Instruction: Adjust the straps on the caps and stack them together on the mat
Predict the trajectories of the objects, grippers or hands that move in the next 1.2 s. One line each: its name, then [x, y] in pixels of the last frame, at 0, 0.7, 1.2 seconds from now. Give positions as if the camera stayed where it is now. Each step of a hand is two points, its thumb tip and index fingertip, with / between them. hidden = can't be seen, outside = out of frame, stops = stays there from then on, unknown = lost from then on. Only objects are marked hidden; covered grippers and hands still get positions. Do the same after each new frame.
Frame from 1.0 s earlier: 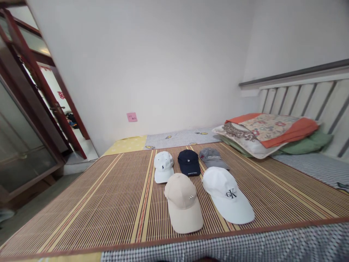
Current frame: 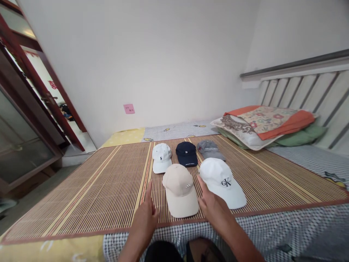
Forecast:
left hand: [151, 210]/[148, 182] [146, 215]/[147, 187] [147, 220]/[150, 196]
right hand: [201, 198]/[198, 176] [201, 196]/[197, 178] [204, 203]/[196, 186]

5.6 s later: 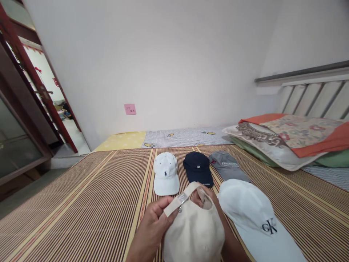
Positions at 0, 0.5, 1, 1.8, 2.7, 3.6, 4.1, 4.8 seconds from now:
beige cap: [193, 229] [210, 223] [216, 230] [216, 230] [212, 210] [132, 209] [106, 209] [116, 212]
left hand: [181, 207]/[185, 208] [195, 210]/[192, 221] [201, 209]/[200, 218] [199, 210]/[200, 215] [198, 237]/[188, 196] unknown

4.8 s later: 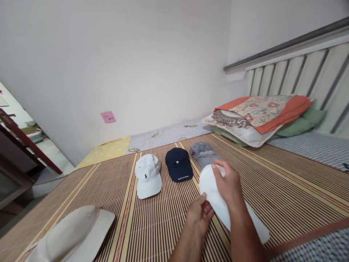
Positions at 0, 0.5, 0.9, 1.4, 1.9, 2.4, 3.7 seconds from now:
white cap with CK logo: [219, 195] [173, 198] [172, 227] [174, 236] [172, 234] [172, 238] [169, 205]
left hand: [205, 193]/[206, 195] [162, 203]/[167, 200] [160, 218]/[165, 218] [163, 217]/[164, 232] [158, 216]/[164, 221] [153, 220]/[159, 214] [152, 224]/[158, 203]
right hand: [213, 165]/[213, 162] [196, 168]/[193, 165] [173, 202]/[166, 186] [167, 196]/[168, 206] [174, 195]/[164, 197] [170, 197]/[165, 202] [182, 174]/[185, 181]

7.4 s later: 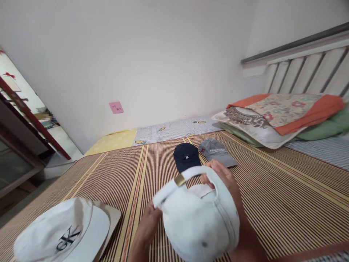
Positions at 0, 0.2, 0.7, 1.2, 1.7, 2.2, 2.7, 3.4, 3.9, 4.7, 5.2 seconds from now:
white cap with polo pony logo: [199, 217] [192, 211] [192, 220] [187, 222] [182, 228] [182, 242] [180, 237] [180, 216] [203, 191] [115, 188] [115, 188]
left hand: [171, 202]/[170, 198] [163, 199]/[168, 198] [163, 224]/[172, 207] [162, 213]/[164, 215] [162, 205]/[156, 215] [166, 204]/[163, 216] [153, 200]/[157, 207] [139, 187]/[151, 186] [196, 222]/[199, 212] [132, 198]/[131, 190] [129, 200]/[127, 193]
right hand: [213, 160]/[207, 174] [206, 160]/[205, 173] [206, 159]/[202, 172] [199, 162]/[197, 172] [191, 170]/[185, 170] [176, 219]/[167, 209] [187, 195]/[187, 206] [193, 178]/[193, 181] [227, 157]/[221, 157] [203, 163]/[199, 164] [205, 169]/[204, 168]

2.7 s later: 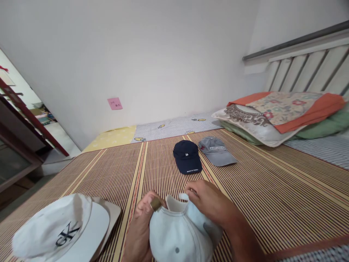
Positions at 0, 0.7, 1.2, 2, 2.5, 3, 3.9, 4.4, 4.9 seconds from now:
white cap with polo pony logo: [183, 233] [183, 213] [207, 187] [115, 184] [114, 184] [109, 184] stops
navy blue cap: [187, 156] [187, 156] [187, 156] [187, 156] [187, 156] [187, 156] [156, 167] [159, 205] [159, 221]
left hand: [155, 196]/[158, 204] [140, 184]/[151, 182] [197, 218]/[200, 208] [131, 194]/[131, 187] [129, 196]/[126, 190] [149, 197]/[150, 191] [131, 186]/[143, 177] [145, 193]/[141, 192] [165, 193]/[166, 196]
right hand: [188, 191]/[188, 203] [195, 174]/[195, 177] [229, 154]/[223, 153] [205, 160]/[200, 160] [205, 166]/[205, 165] [197, 170]/[197, 169] [187, 188]/[185, 182] [184, 174]/[183, 172] [173, 195]/[167, 191]

